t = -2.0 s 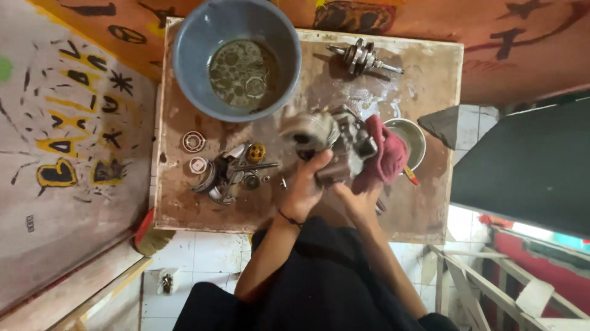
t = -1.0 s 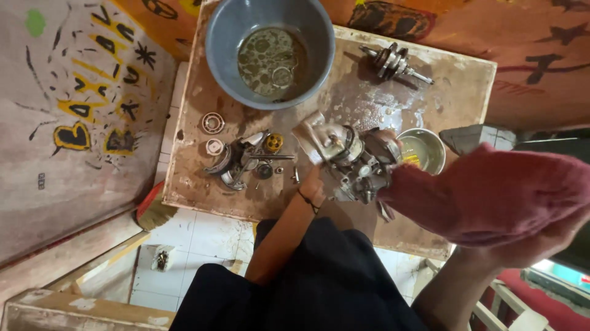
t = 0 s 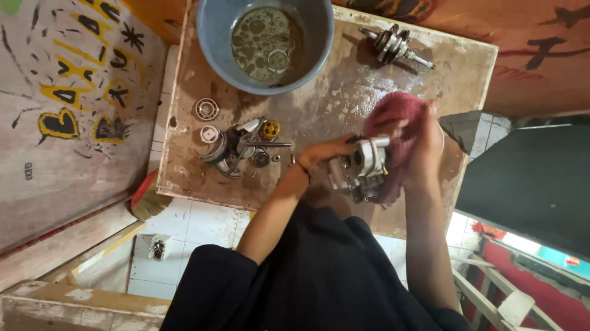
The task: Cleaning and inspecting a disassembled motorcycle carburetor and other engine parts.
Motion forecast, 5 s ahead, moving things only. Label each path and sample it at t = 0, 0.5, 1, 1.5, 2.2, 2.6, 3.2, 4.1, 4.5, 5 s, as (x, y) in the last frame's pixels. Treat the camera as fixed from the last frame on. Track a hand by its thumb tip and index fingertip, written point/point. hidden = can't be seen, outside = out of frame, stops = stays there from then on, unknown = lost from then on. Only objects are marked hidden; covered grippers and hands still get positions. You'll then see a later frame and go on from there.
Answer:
silver metal carburetor: (361, 167) (315, 137) (314, 121) (316, 117) (309, 117) stops
red cloth rag: (396, 133) (391, 202) (378, 209) (361, 197) (339, 142) (331, 139) (326, 132) (347, 147) (363, 181) (377, 178)
left hand: (358, 149)/(370, 140) (323, 126)/(305, 128) (320, 127)/(310, 95) (317, 127)/(305, 91) (313, 166)/(320, 166) (298, 170)/(299, 164) (311, 147)/(297, 137) (339, 134)/(343, 131) (377, 157)/(375, 162) (381, 182)/(380, 180)
right hand: (428, 107)/(399, 115) (432, 178)/(411, 187) (407, 189)/(389, 198) (392, 190)/(376, 187) (316, 145)/(324, 135) (308, 144)/(319, 143) (337, 110)/(324, 114) (366, 168)/(352, 162) (387, 163)/(373, 152) (388, 191)/(386, 184)

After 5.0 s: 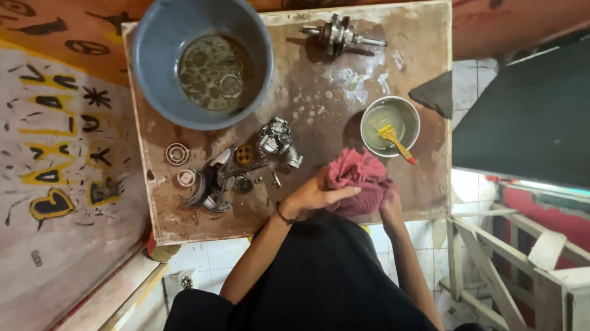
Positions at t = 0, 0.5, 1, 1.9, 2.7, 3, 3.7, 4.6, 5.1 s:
red cloth rag: (358, 182) (362, 160) (389, 177) (404, 205) (374, 232) (379, 217) (380, 187) (373, 169) (367, 172)
steel crankshaft with connecting rod: (338, 34) (338, 34) (338, 34) (338, 34) (308, 43) (309, 45) (336, 70) (345, 195) (337, 168)
left hand: (356, 193)/(356, 188) (349, 159)/(361, 154) (378, 178)/(381, 146) (394, 173)/(416, 142) (354, 51)/(361, 33) (343, 60)/(345, 61) (344, 23)/(340, 48) (381, 209)/(366, 216) (354, 152)/(343, 173)
right hand: (375, 188)/(372, 181) (389, 199)/(385, 193) (409, 199)/(404, 197) (405, 193)/(385, 166) (440, 152)/(437, 144) (449, 165)/(449, 158) (354, 142)/(362, 136) (364, 178)/(358, 172) (356, 191)/(355, 176)

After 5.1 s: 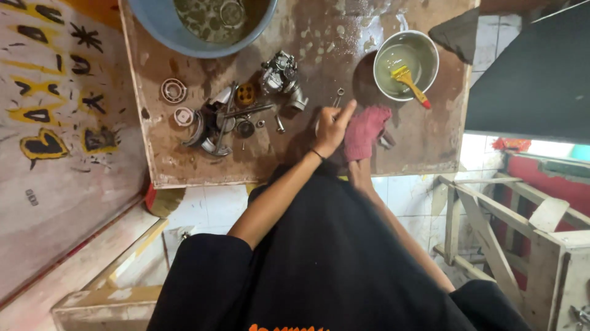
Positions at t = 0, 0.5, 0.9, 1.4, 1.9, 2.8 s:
red cloth rag: (366, 131) (367, 135) (369, 139) (353, 146) (361, 145) (367, 138)
steel crankshaft with connecting rod: (334, 121) (337, 130) (338, 146) (324, 141) (339, 139) (345, 142)
left hand: (353, 104)/(340, 128) (374, 109)/(356, 125) (375, 171)/(355, 171) (324, 134)/(317, 121) (342, 138)/(343, 110) (368, 151)/(358, 111)
right hand: (353, 152)/(353, 136) (354, 147)/(359, 128) (354, 164)/(356, 154) (340, 172)/(338, 157) (348, 168)/(349, 149) (342, 167)/(353, 141)

